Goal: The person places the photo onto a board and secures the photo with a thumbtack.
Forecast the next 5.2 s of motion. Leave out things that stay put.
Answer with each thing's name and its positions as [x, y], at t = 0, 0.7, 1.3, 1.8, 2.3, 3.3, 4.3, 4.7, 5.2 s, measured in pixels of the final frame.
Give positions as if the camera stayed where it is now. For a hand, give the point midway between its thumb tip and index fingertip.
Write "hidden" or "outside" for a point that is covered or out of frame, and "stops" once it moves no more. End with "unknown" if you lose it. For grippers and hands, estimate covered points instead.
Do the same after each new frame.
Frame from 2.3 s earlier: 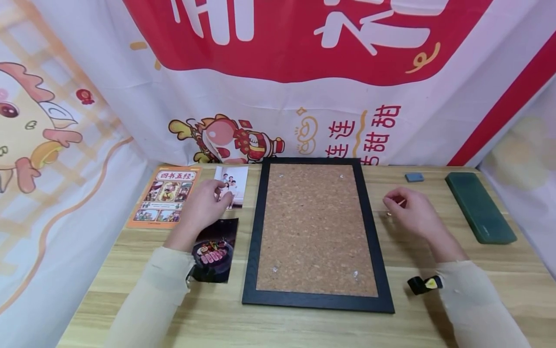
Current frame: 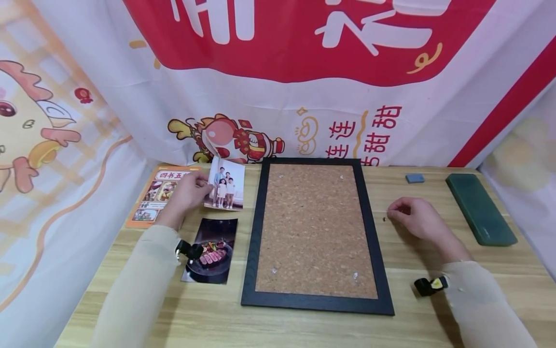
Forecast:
family portrait photo: [225, 185] [226, 183] [243, 185] [260, 183] [277, 183] [301, 185] [312, 187] stops
small metal thumbtack: hidden [386, 201] [378, 194] [368, 190] [359, 186] [346, 178] [324, 175] [319, 171] [313, 168]
left hand: [207, 183] [208, 178] [225, 179] [240, 178] [258, 179] [284, 182] [294, 184] stops
right hand: [384, 211] [382, 202] [372, 193] [363, 188] [355, 184] [342, 180] [320, 176] [314, 172] [310, 168]

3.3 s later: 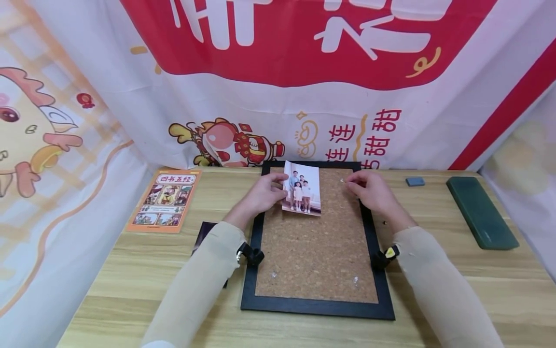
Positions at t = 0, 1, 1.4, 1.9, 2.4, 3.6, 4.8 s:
family portrait photo: [301, 189] [312, 190] stops
small metal thumbtack: [346, 181] [324, 178] [319, 174] [314, 171] stops
right hand: [342, 183] [320, 179] [314, 174] [310, 171] [307, 171] [310, 172] [316, 177]

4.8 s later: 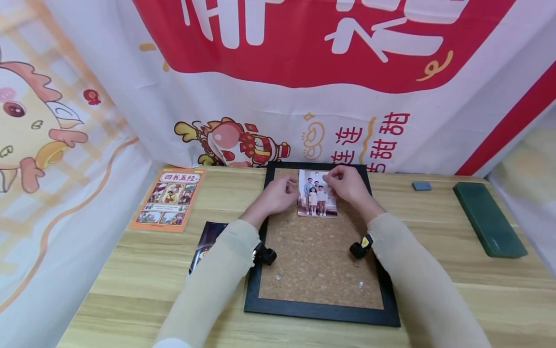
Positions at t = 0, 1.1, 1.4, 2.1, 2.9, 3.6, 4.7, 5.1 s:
dark steak photo: [205, 246] [205, 246] [205, 246] [205, 246] [217, 259] [211, 253] [208, 254] [208, 249]
left hand: [294, 186] [265, 201] [254, 206] [228, 219] [215, 229] [210, 224] [199, 228] [197, 225]
right hand: [322, 179] [349, 194] [357, 202] [377, 212] [382, 220] stops

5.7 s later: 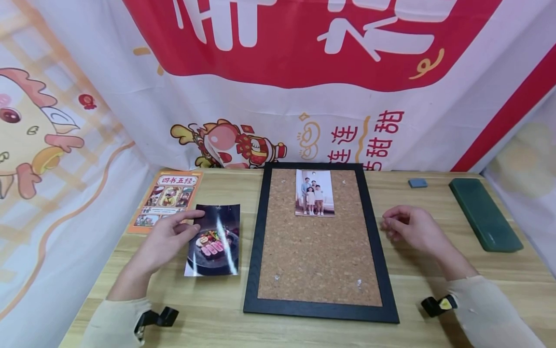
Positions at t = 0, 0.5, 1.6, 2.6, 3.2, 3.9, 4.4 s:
dark steak photo: [214, 241] [233, 236] [275, 238] [302, 247] [312, 250] stops
small metal thumbtack: [383, 218] [380, 215] [363, 213] [343, 215] [333, 217] [319, 221] [314, 222]
left hand: [200, 218] [216, 218] [256, 219] [284, 227] [294, 230] [297, 234] [297, 235]
right hand: [379, 220] [376, 216] [358, 214] [339, 216] [329, 218] [315, 222] [310, 222]

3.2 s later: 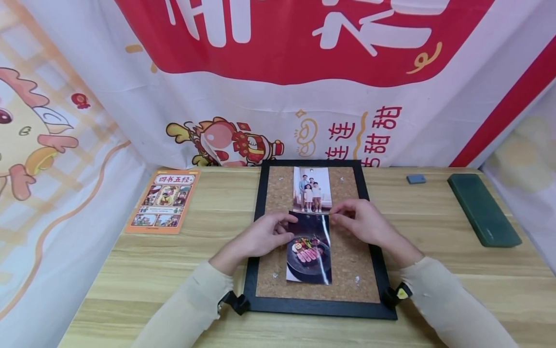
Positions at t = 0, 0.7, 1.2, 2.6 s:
small metal thumbtack: [330, 215] [316, 219] [312, 220] [311, 221]
right hand: [327, 216] [313, 220] stops

